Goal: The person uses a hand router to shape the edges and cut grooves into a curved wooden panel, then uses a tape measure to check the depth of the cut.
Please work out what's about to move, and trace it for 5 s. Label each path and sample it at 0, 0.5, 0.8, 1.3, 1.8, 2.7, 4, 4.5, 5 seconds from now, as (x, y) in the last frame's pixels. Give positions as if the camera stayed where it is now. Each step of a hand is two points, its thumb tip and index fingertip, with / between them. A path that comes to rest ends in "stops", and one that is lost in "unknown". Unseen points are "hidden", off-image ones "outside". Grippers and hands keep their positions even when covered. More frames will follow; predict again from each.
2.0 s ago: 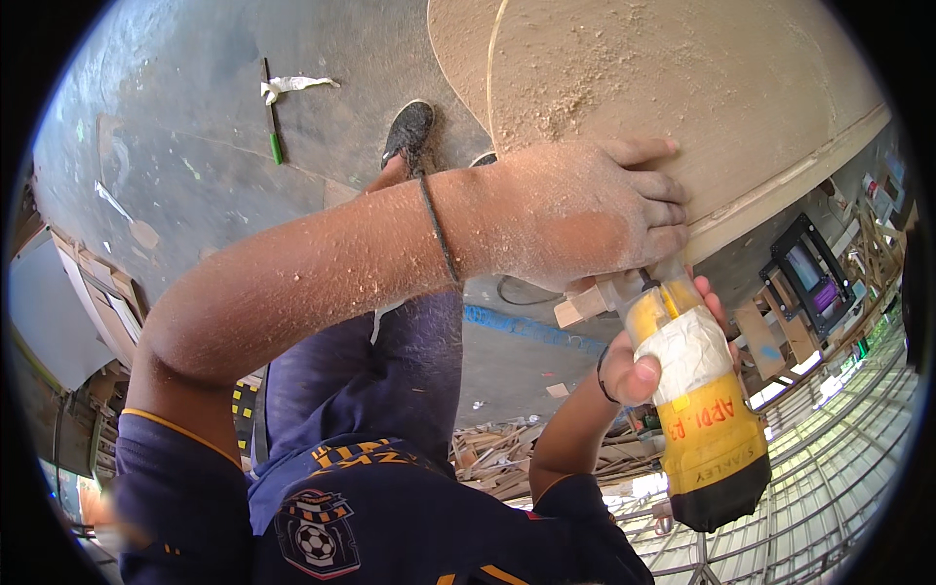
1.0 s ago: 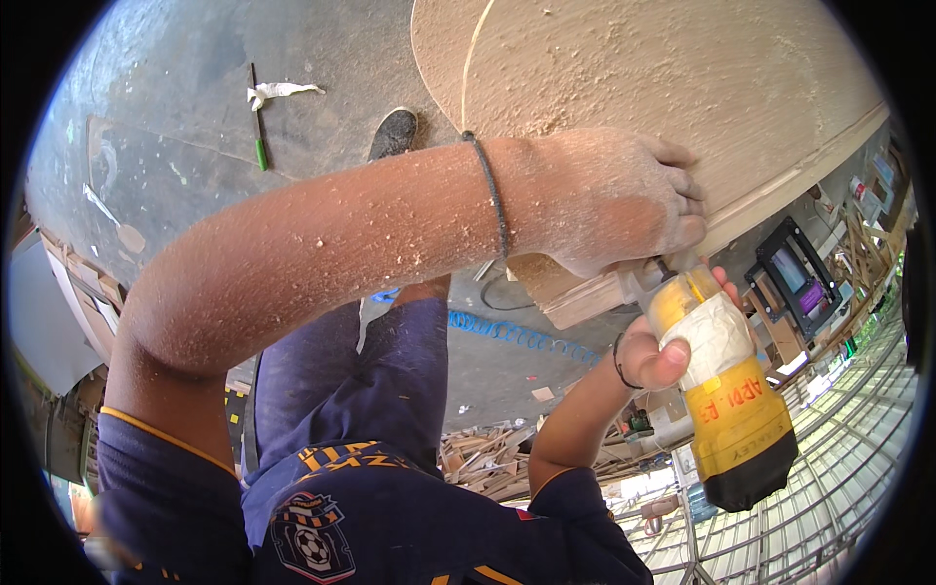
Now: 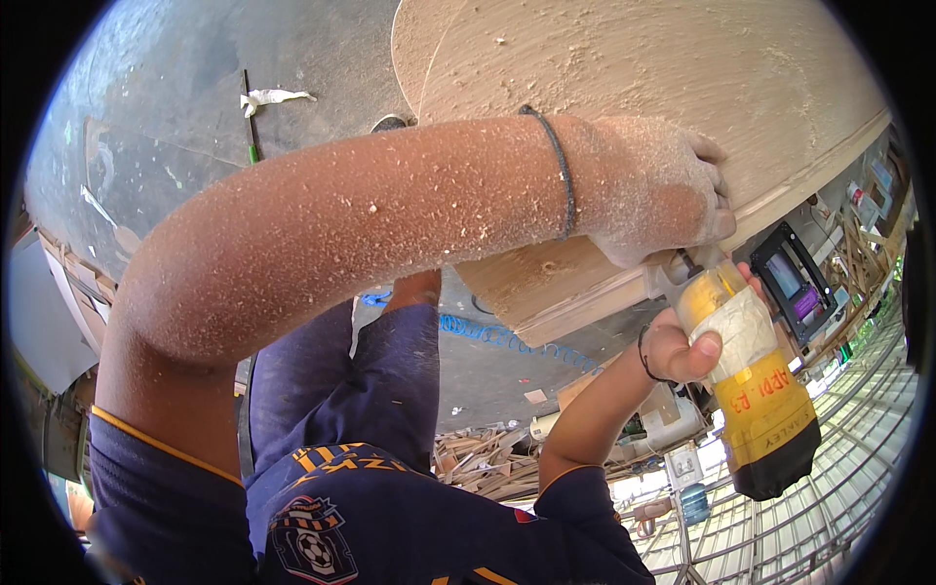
yellow and black hand router: (747, 374) (769, 358) (783, 347) (801, 331) (814, 320) (804, 333) (757, 365) (668, 393) (693, 341)
left hand: (660, 254)/(718, 227) (686, 238)/(732, 214) (703, 230)/(738, 206) (722, 218)/(748, 192) (734, 206)/(762, 181) (724, 212)/(749, 186) (667, 246)/(708, 212) (564, 268)/(660, 230) (604, 223)/(698, 196)
right hand: (713, 339)/(772, 301) (738, 323)/(792, 290) (752, 311)/(802, 280) (772, 294)/(812, 261) (785, 283)/(819, 251) (774, 295)/(812, 261) (725, 335)/(781, 299) (601, 352)/(712, 341) (640, 279)/(741, 272)

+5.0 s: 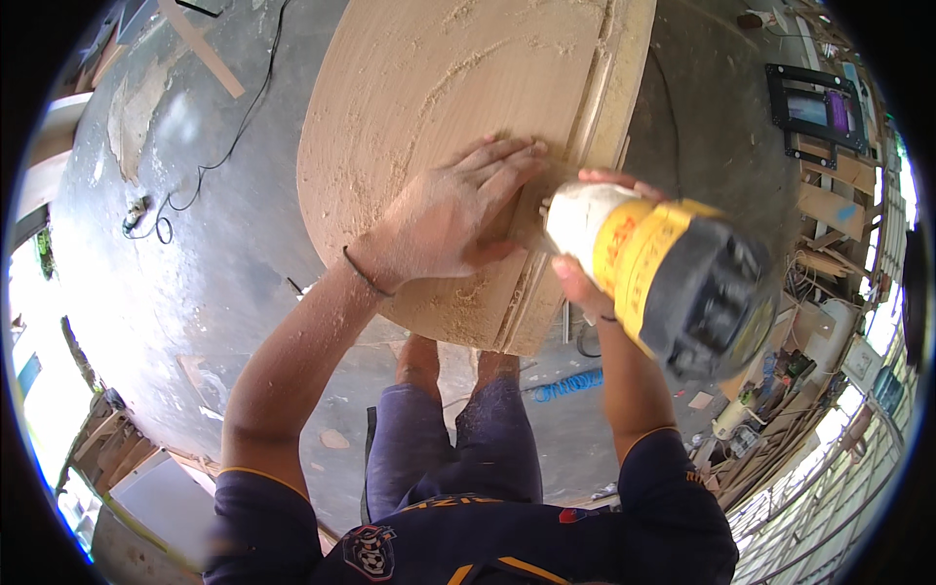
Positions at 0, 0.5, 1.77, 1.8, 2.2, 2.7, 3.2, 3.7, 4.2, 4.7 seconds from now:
yellow and black hand router: (643, 263) (678, 76) (739, 111) (738, 114) (732, 138) (726, 152) (707, 210) (650, 338) (669, 278) (697, 83)
left hand: (513, 236)/(545, 153) (547, 118)/(575, 41) (583, 126)/(583, 77) (583, 128)/(583, 79) (572, 142)/(570, 94) (571, 149)/(572, 99) (562, 204)/(582, 129) (519, 293)/(548, 207) (536, 249)/(573, 165) (574, 111)/(603, 33)
right hand: (551, 256)/(626, 166) (593, 87)/(617, 51) (667, 118)/(693, 52) (667, 121)/(692, 54) (661, 142)/(684, 72) (655, 158)/(697, 85) (630, 216)/(689, 138) (571, 342)/(659, 248) (578, 266)/(649, 179) (603, 96)/(633, 42)

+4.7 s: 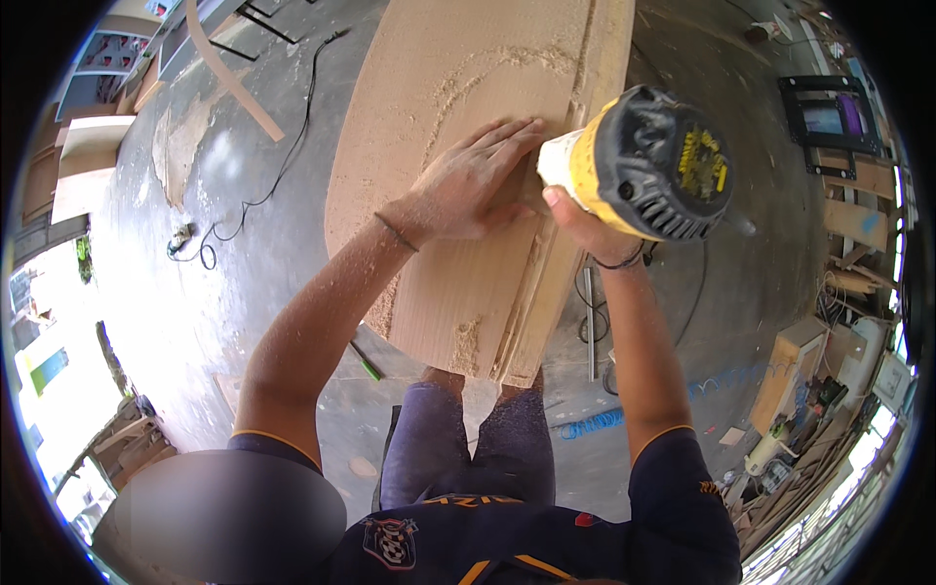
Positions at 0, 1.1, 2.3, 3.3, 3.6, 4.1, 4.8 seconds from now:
yellow and black hand router: (632, 165) (665, 72) (640, 0) outside outside outside outside
left hand: (526, 206)/(543, 130) (558, 125)/(572, 62) (574, 55)/outside (583, 11)/outside (582, 4)/outside (592, 11)/outside (591, 24)/outside
right hand: (541, 195)/(563, 139) (584, 96)/(610, 59) (597, 12)/outside outside outside outside outside

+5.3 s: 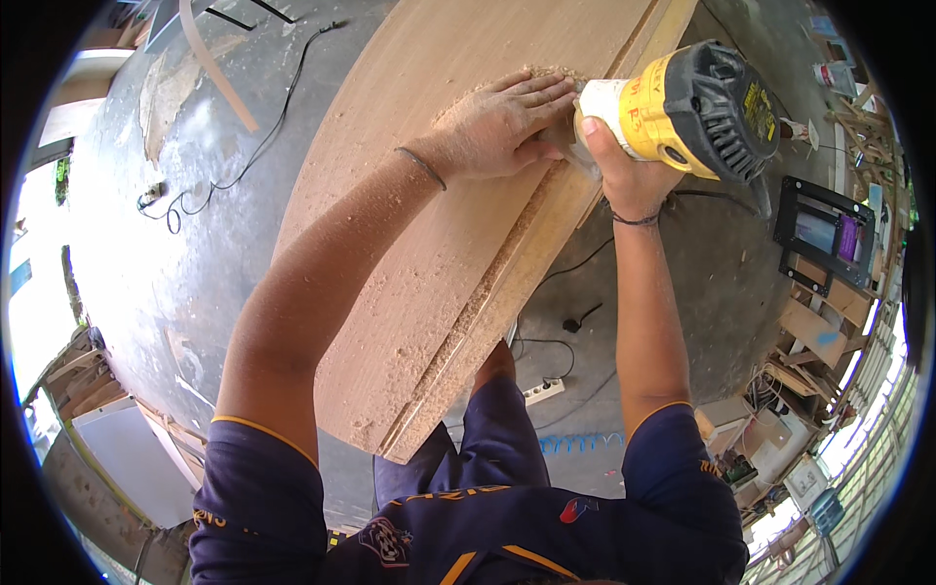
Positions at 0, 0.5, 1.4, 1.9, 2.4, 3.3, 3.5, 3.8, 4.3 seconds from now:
yellow and black hand router: (673, 114) (684, 91) (696, 23) (704, 0) outside (832, 77) (821, 207) (681, 370) (495, 459)
left hand: (557, 151)/(580, 94) (568, 130)/(593, 81) (610, 55)/(629, 16) (629, 27)/outside (635, 17)/outside outside (605, 16)/(589, 6) (453, 258)/(458, 209) (425, 398)/(426, 326)
right hand: (589, 121)/(632, 86) (604, 97)/(646, 68) (651, 15)/(669, 1) outside outside (786, 52)/(818, 48) (781, 179)/(819, 150) (606, 349)/(704, 288) (438, 429)/(506, 412)

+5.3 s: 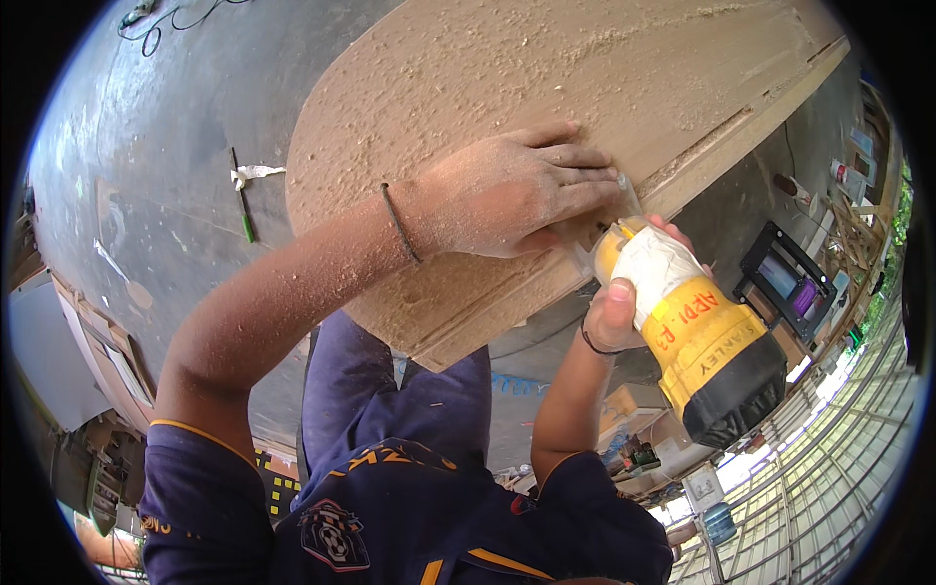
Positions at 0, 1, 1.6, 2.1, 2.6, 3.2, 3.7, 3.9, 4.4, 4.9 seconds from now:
yellow and black hand router: (689, 325) (732, 283) (773, 249) (794, 225) (814, 197) (826, 177) (813, 195) (816, 196) (815, 198) (797, 213)
left hand: (555, 245)/(619, 187) (599, 206)/(657, 157) (646, 176)/(690, 133) (674, 155)/(708, 116) (697, 132)/(731, 104) (715, 117)/(747, 93) (698, 134)/(731, 105) (699, 133)/(732, 102) (694, 136)/(730, 100) (683, 150)/(716, 112)
right hand: (621, 282)/(714, 261) (671, 247)/(750, 219) (716, 215)/(768, 183) (742, 192)/(778, 159) (766, 164)/(805, 149) (785, 137)/(827, 142) (771, 160)/(820, 166) (772, 160)/(819, 160) (767, 162)/(803, 147) (748, 179)/(787, 161)

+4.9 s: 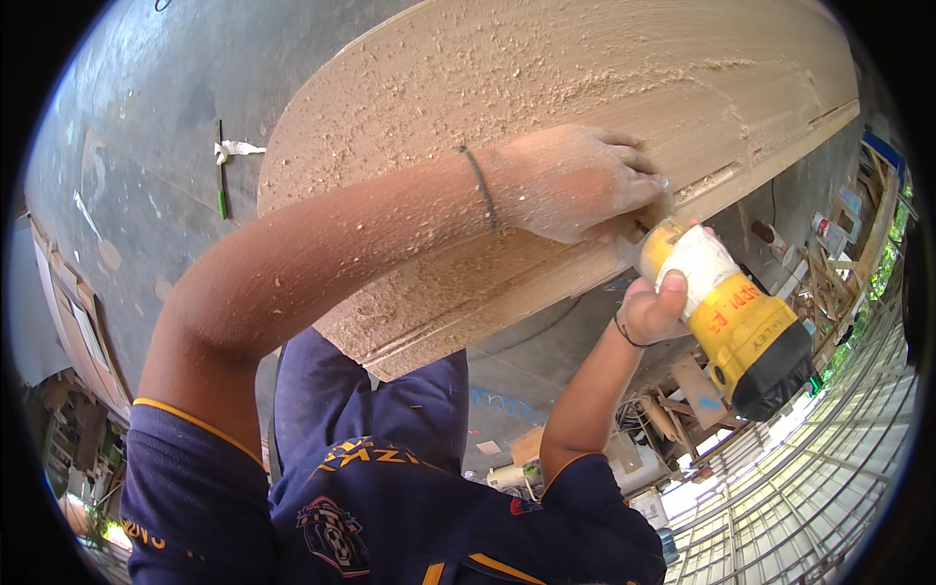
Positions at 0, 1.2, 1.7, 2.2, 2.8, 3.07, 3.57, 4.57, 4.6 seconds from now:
yellow and black hand router: (724, 310) (704, 311) (775, 252) (799, 225) (815, 204) (821, 197) (834, 183) (845, 164) (847, 165)
left hand: (609, 226)/(658, 189) (598, 233)/(667, 185) (662, 176)/(721, 147) (695, 152)/(744, 132) (726, 144)/(766, 124) (735, 142)/(773, 123) (755, 132)/(787, 117) (781, 124)/(804, 111) (782, 125)/(805, 112)
right hand: (670, 271)/(732, 248) (638, 252)/(714, 236) (729, 203)/(756, 196) (761, 177)/(786, 180) (785, 165)/(805, 166) (794, 160)/(813, 163) (814, 151)/(829, 156) (827, 135)/(838, 140) (828, 136)/(839, 141)

